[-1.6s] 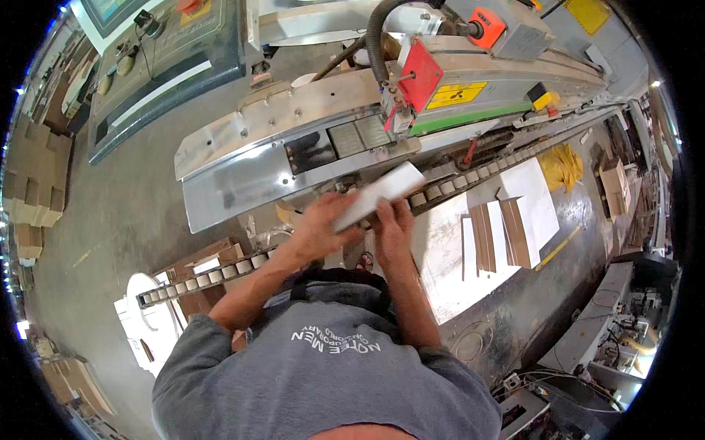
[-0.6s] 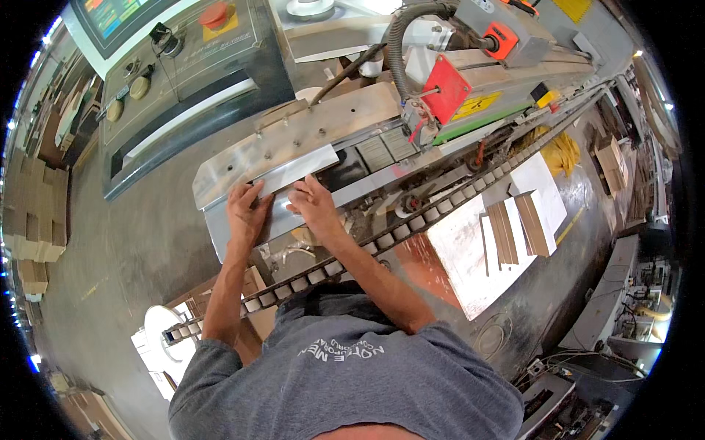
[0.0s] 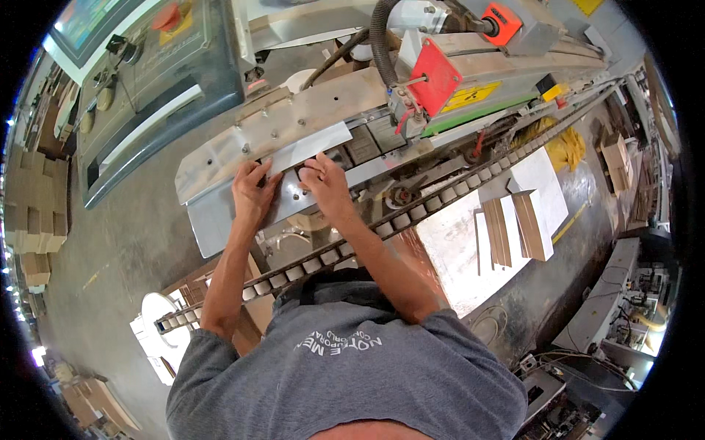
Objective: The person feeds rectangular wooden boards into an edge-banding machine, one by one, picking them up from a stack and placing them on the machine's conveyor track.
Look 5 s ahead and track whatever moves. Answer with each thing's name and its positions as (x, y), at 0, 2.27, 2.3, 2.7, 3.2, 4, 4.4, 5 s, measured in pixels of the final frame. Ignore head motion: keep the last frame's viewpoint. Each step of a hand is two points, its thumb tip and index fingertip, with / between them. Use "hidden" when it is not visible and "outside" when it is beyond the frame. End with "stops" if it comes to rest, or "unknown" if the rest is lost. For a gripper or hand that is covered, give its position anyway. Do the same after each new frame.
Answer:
white laminated wooden board: (511, 229) (273, 165) (273, 165) (275, 163) (310, 146) (374, 120) hidden hidden
white laminated wooden board: hidden (508, 229) (508, 229) (508, 229) (508, 229) (508, 229) (505, 222) (383, 187)
left hand: (277, 175)/(269, 160) (253, 195)/(244, 178) (252, 195)/(243, 178) (251, 193)/(246, 178) (276, 177)/(273, 163) (362, 130)/(361, 118) (354, 156)/(353, 143) (367, 234)/(365, 199)
right hand: (303, 168)/(316, 174) (278, 184)/(286, 183) (278, 184)/(286, 184) (276, 184)/(285, 183) (307, 167)/(317, 171) (431, 189)/(437, 172) (500, 231)/(517, 219) (393, 197)/(385, 181)

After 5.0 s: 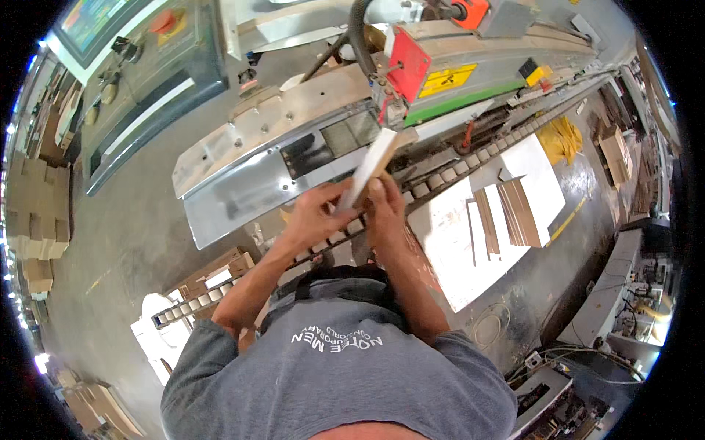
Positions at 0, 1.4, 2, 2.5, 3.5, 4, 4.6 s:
white laminated wooden board: (367, 172) (303, 138) (361, 115) hidden hidden hidden hidden
white laminated wooden board: (497, 217) (497, 217) (497, 217) (495, 206) (276, 158) (270, 154) (283, 147)
left hand: (355, 220)/(352, 186) (276, 166)/(270, 153) (353, 128)/(349, 118) (339, 139)/(335, 127) (258, 183)/(252, 167) (248, 183)/(240, 169) (259, 175)/(252, 162)
right hand: (378, 184)/(372, 170) (306, 154)/(311, 156) (388, 167)/(388, 149) (488, 222)/(505, 208) (279, 177)/(296, 159) (271, 176)/(284, 163) (283, 169)/(292, 169)

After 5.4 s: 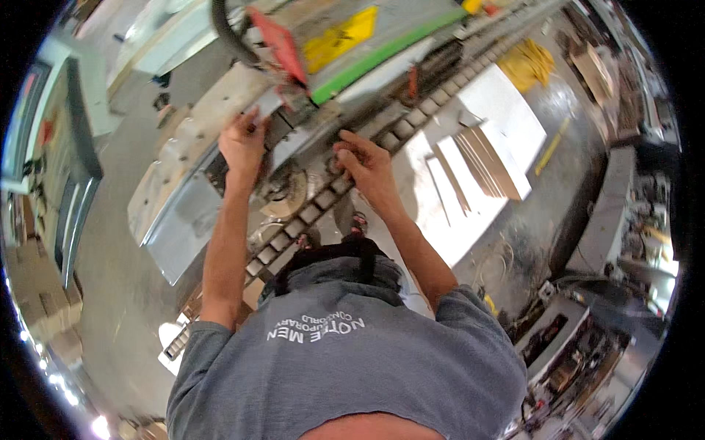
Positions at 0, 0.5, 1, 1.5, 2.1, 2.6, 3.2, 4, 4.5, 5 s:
white laminated wooden board: (459, 172) (460, 163) (291, 181) (201, 176) (201, 176) (231, 139) (269, 104) hidden hidden hidden
white laminated wooden board: hidden hidden (455, 177) (455, 177) (455, 177) (455, 177) (455, 177) (366, 177) (203, 179) (199, 177)
left hand: (263, 121)/(255, 110) (269, 136)/(262, 122) (281, 223)/(270, 192) (195, 209)/(180, 197) (194, 204)/(184, 196) (219, 174)/(211, 164) (275, 115)/(268, 104) (301, 214)/(289, 182) (205, 208)/(191, 193) (192, 209)/(180, 199)
right hand: (346, 150)/(345, 134) (457, 183)/(475, 163) (298, 189)/(295, 186) (208, 199)/(221, 175) (205, 198)/(213, 188) (228, 164)/(237, 163) (357, 161)/(362, 138) (371, 183)/(369, 175) (212, 199)/(224, 177) (205, 199)/(214, 179)

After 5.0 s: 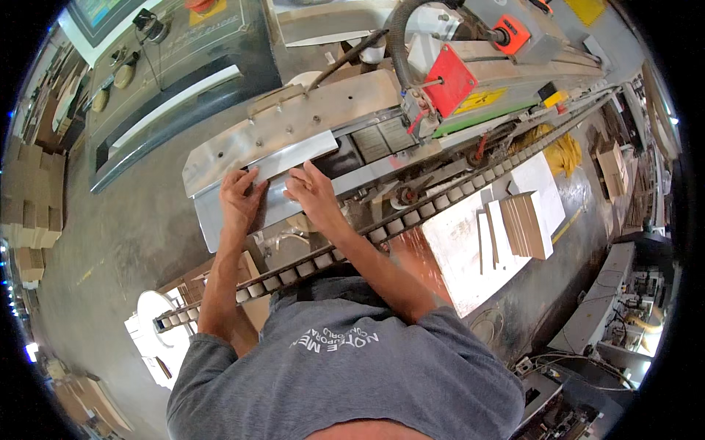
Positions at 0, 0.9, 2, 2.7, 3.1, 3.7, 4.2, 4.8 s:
white laminated wooden board: (292, 156) (370, 126) hidden hidden hidden hidden hidden hidden
white laminated wooden board: (499, 231) (499, 231) (449, 207) (299, 153) (298, 152) (306, 150) (361, 129) (387, 114)
left hand: (263, 184)/(256, 169) (351, 146)/(346, 135) (400, 229)/(405, 192) (275, 181)/(266, 164) (271, 180)/(265, 166) (277, 177)/(272, 164) (325, 155)/(320, 141) (378, 129)/(377, 113)
right hand: (293, 178)/(299, 165) (385, 143)/(386, 137) (452, 214)/(451, 204) (301, 173)/(316, 157) (298, 173)/(311, 156) (304, 172)/(310, 158) (357, 145)/(358, 147) (472, 215)/(483, 203)

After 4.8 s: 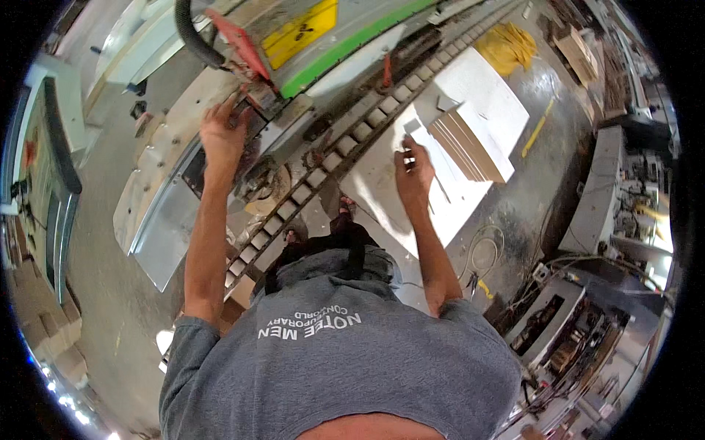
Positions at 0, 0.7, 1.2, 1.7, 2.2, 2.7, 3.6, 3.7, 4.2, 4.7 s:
white laminated wooden board: (444, 163) (355, 166) (191, 178) (184, 174) (185, 175) (198, 156) (233, 104) hidden hidden hidden
white laminated wooden board: (430, 185) (430, 185) (430, 185) (430, 185) (430, 185) (430, 185) (430, 185) (430, 185) (400, 198) (197, 186)
left hand: (242, 113)/(234, 98) (293, 213)/(278, 179) (188, 213)/(178, 202) (176, 211)/(164, 200) (178, 210)/(166, 199) (187, 194)/(176, 182) (235, 119)/(226, 107) (236, 124)/(226, 113) (256, 180)/(246, 164) (205, 213)/(187, 191)
right hand: (394, 155)/(403, 137) (360, 168)/(356, 156) (208, 192)/(215, 168) (196, 190)/(207, 163) (195, 194)/(206, 166) (206, 173)/(220, 149) (379, 162)/(385, 142) (407, 170)/(417, 151) (399, 191)/(412, 172) (219, 187)/(216, 174)

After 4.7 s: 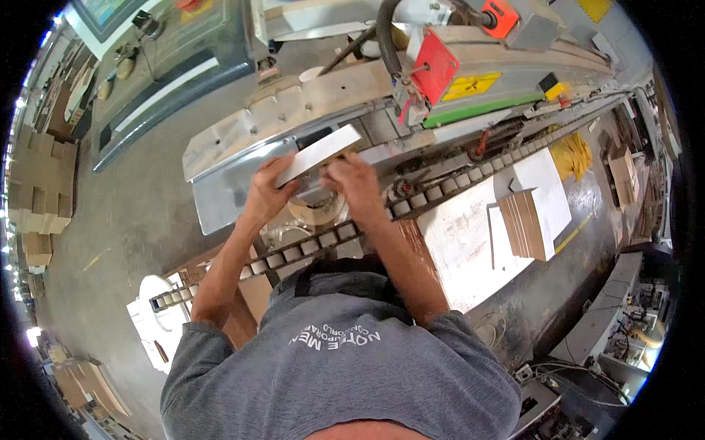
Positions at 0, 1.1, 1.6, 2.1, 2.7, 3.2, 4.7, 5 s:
white laminated wooden board: (317, 154) (284, 144) (316, 131) (366, 114) hidden hidden hidden hidden
white laminated wooden board: (499, 238) (499, 238) (499, 238) (499, 238) (499, 238) (496, 243) (280, 144) (287, 142)
left hand: (300, 184)/(295, 155) (259, 171)/(254, 158) (284, 159)/(279, 145) (343, 135)/(339, 123) (365, 125)/(362, 110) (340, 167)/(340, 155) (252, 175)/(247, 158) (258, 173)/(256, 159)
right hand: (334, 167)/(332, 155) (289, 156)/(296, 166) (322, 141)/(324, 152) (387, 133)/(381, 132) (478, 228)/(493, 219) (472, 237)/(488, 223) (279, 164)/(286, 156) (283, 164)/(294, 154)

